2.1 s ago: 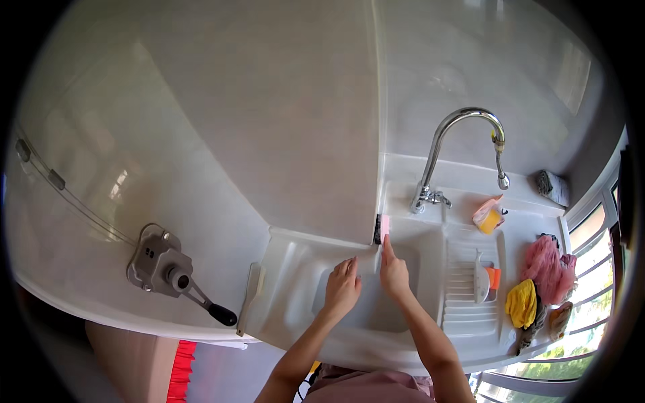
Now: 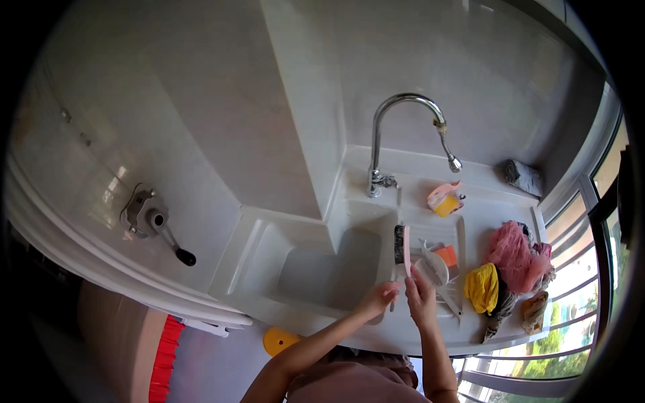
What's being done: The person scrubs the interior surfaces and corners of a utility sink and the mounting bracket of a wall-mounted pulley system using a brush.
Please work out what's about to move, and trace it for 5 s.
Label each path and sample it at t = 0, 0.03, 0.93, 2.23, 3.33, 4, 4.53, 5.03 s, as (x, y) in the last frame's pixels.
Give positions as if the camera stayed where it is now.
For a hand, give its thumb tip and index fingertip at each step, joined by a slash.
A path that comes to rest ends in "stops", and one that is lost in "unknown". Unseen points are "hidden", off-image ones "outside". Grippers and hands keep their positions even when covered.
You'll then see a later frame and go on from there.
pink scrub brush with black bristles: (404, 252) (389, 251) (220, 288) (217, 297) (259, 252) (236, 272) (278, 265) (308, 260)
left hand: (394, 288)/(396, 283) (385, 284)/(388, 279) (217, 297)/(218, 301) (213, 304)/(215, 310) (267, 277)/(268, 268) (222, 303)/(226, 302) (226, 299)/(228, 298) (240, 296)/(241, 293)
right hand: (405, 278)/(406, 267) (394, 276)/(395, 266) (254, 291)/(251, 281) (299, 275)/(295, 271) (262, 273)/(268, 262) (248, 263)/(249, 260) (282, 266)/(288, 264) (311, 264)/(313, 265)

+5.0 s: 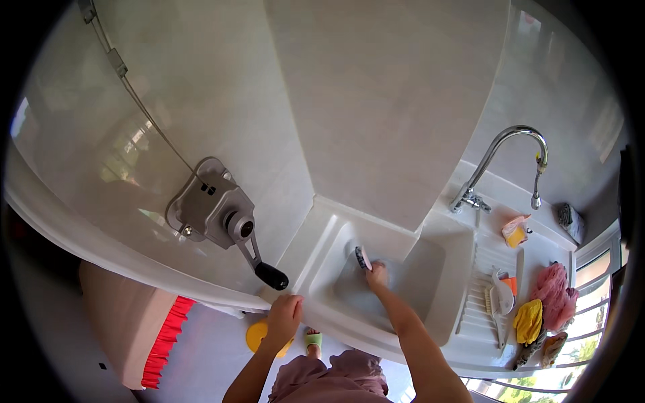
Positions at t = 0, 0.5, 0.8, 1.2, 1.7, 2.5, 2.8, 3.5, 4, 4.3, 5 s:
pink scrub brush with black bristles: (363, 260) (368, 237) (405, 235) (370, 221) (329, 203) (307, 240) (303, 238) (315, 225) (303, 236) (316, 216) (305, 235)
left hand: (300, 301)/(301, 298) (324, 264)/(325, 250) (328, 258)/(321, 234) (325, 258)/(317, 235) (330, 258)/(323, 234) (297, 276)/(299, 262) (294, 278)/(295, 265) (293, 283)/(294, 273) (294, 279)/(292, 266) (297, 271)/(296, 266) (298, 282)/(293, 267)
right hand: (366, 266)/(367, 266) (380, 252)/(380, 240) (423, 251)/(408, 232) (394, 242)/(377, 221) (347, 219)/(334, 196) (321, 255)/(317, 230) (305, 260)/(309, 234) (307, 240)/(322, 220) (297, 257)/(309, 232) (315, 234)/(320, 216) (317, 248)/(311, 228)

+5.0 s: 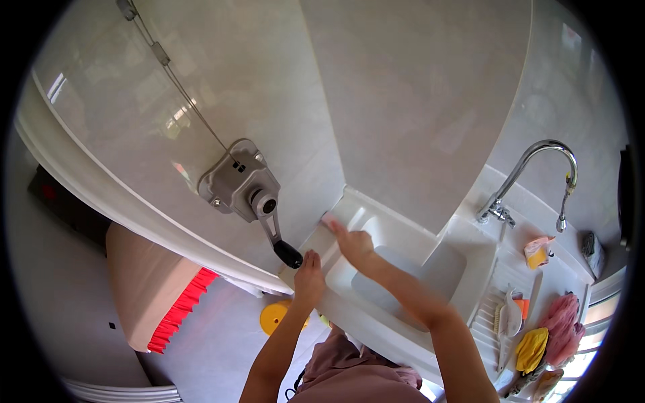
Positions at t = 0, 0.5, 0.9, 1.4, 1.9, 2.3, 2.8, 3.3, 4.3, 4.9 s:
pink scrub brush with black bristles: (332, 223) (343, 211) (328, 238) (304, 261) (296, 272) (296, 270) (311, 259) (322, 246) (351, 215) (331, 233)
left hand: (317, 267)/(316, 252) (314, 274)/(317, 263) (299, 277)/(302, 269) (283, 278)/(286, 274) (286, 277)/(292, 275) (283, 279)/(293, 277) (292, 288)/(303, 276) (306, 281)/(313, 264) (324, 268)/(329, 255) (320, 269)/(326, 257)
right hand: (341, 237)/(338, 217) (350, 230)/(349, 208) (341, 265)/(345, 243) (301, 284)/(310, 269) (283, 300)/(299, 281) (283, 293)/(302, 275) (306, 280)/(319, 259) (319, 272)/(328, 250) (345, 228)/(355, 213) (327, 248)/(338, 229)

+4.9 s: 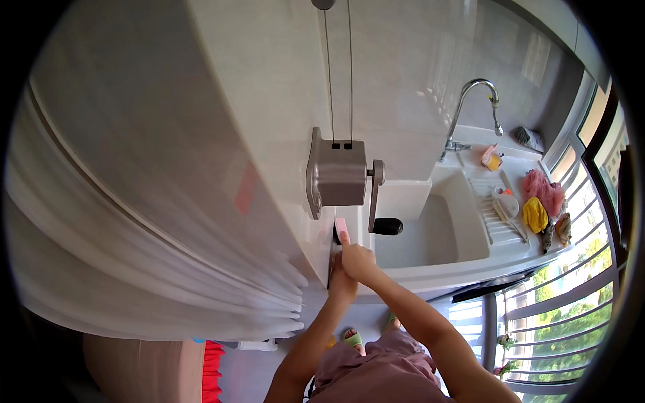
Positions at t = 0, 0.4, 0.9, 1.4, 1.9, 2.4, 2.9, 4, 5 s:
pink scrub brush with black bristles: (341, 231) (337, 229) (341, 233) (347, 239) (353, 233) (348, 203) (345, 195) (350, 195) (358, 187)
left hand: (353, 265)/(349, 254) (351, 266)/(347, 253) (351, 265)/(346, 251) (351, 269)/(349, 254) (358, 268)/(353, 253) (360, 249)/(355, 233) (358, 240)/(347, 226) stops
right hand: (345, 245)/(344, 225) (341, 246)/(343, 228) (346, 248)/(345, 227) (360, 255)/(354, 230) (372, 243)/(357, 228) (367, 213)/(353, 197) (363, 200)/(348, 186) (369, 203)/(350, 189) (376, 194)/(359, 174)

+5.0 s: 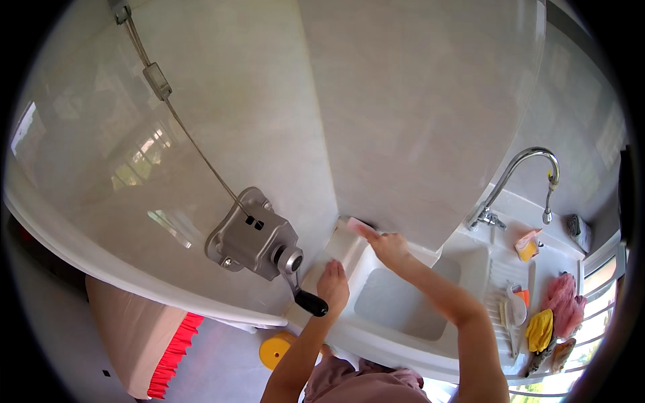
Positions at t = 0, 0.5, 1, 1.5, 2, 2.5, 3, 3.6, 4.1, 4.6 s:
pink scrub brush with black bristles: (361, 229) (369, 231) (343, 230) (329, 242) (333, 234) (324, 253) (323, 250) (327, 250) (318, 269) (322, 256)
left hand: (340, 276)/(338, 260) (339, 278)/(338, 260) (338, 271)/(339, 255) (338, 278)/(339, 269) (325, 279)/(320, 269) (325, 290)/(324, 288) (323, 289)/(319, 290) (332, 287)/(329, 286) (332, 304)/(327, 304) (337, 296)/(331, 294)
right hand: (378, 240)/(365, 215) (380, 240)/(368, 217) (344, 244)/(344, 228) (330, 247)/(336, 235) (323, 246)/(337, 236) (319, 260)/(332, 246) (315, 257)/(329, 243) (320, 258)/(332, 243) (316, 275)/(326, 255) (320, 266)/(330, 248)

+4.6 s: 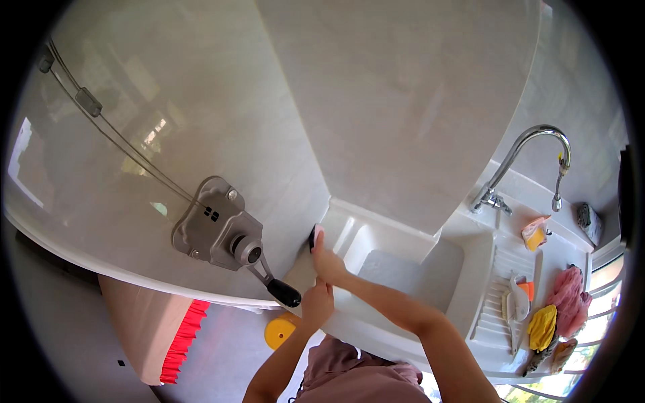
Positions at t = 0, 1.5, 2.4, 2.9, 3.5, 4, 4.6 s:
pink scrub brush with black bristles: (316, 238) (319, 274) (359, 225) (367, 226) (343, 213) (355, 219) (346, 212)
left hand: (331, 279)/(326, 277) (294, 294)/(285, 280) (322, 267)/(324, 251) (331, 255)/(334, 239) (341, 241)/(345, 217) (343, 244)/(340, 215) (346, 239)/(345, 212)
right hand: (315, 248)/(325, 229) (339, 280)/(323, 259) (374, 252)/(368, 224) (384, 238)/(367, 217) (365, 232)/(350, 212) (370, 238)/(360, 218) (367, 230)/(352, 211)

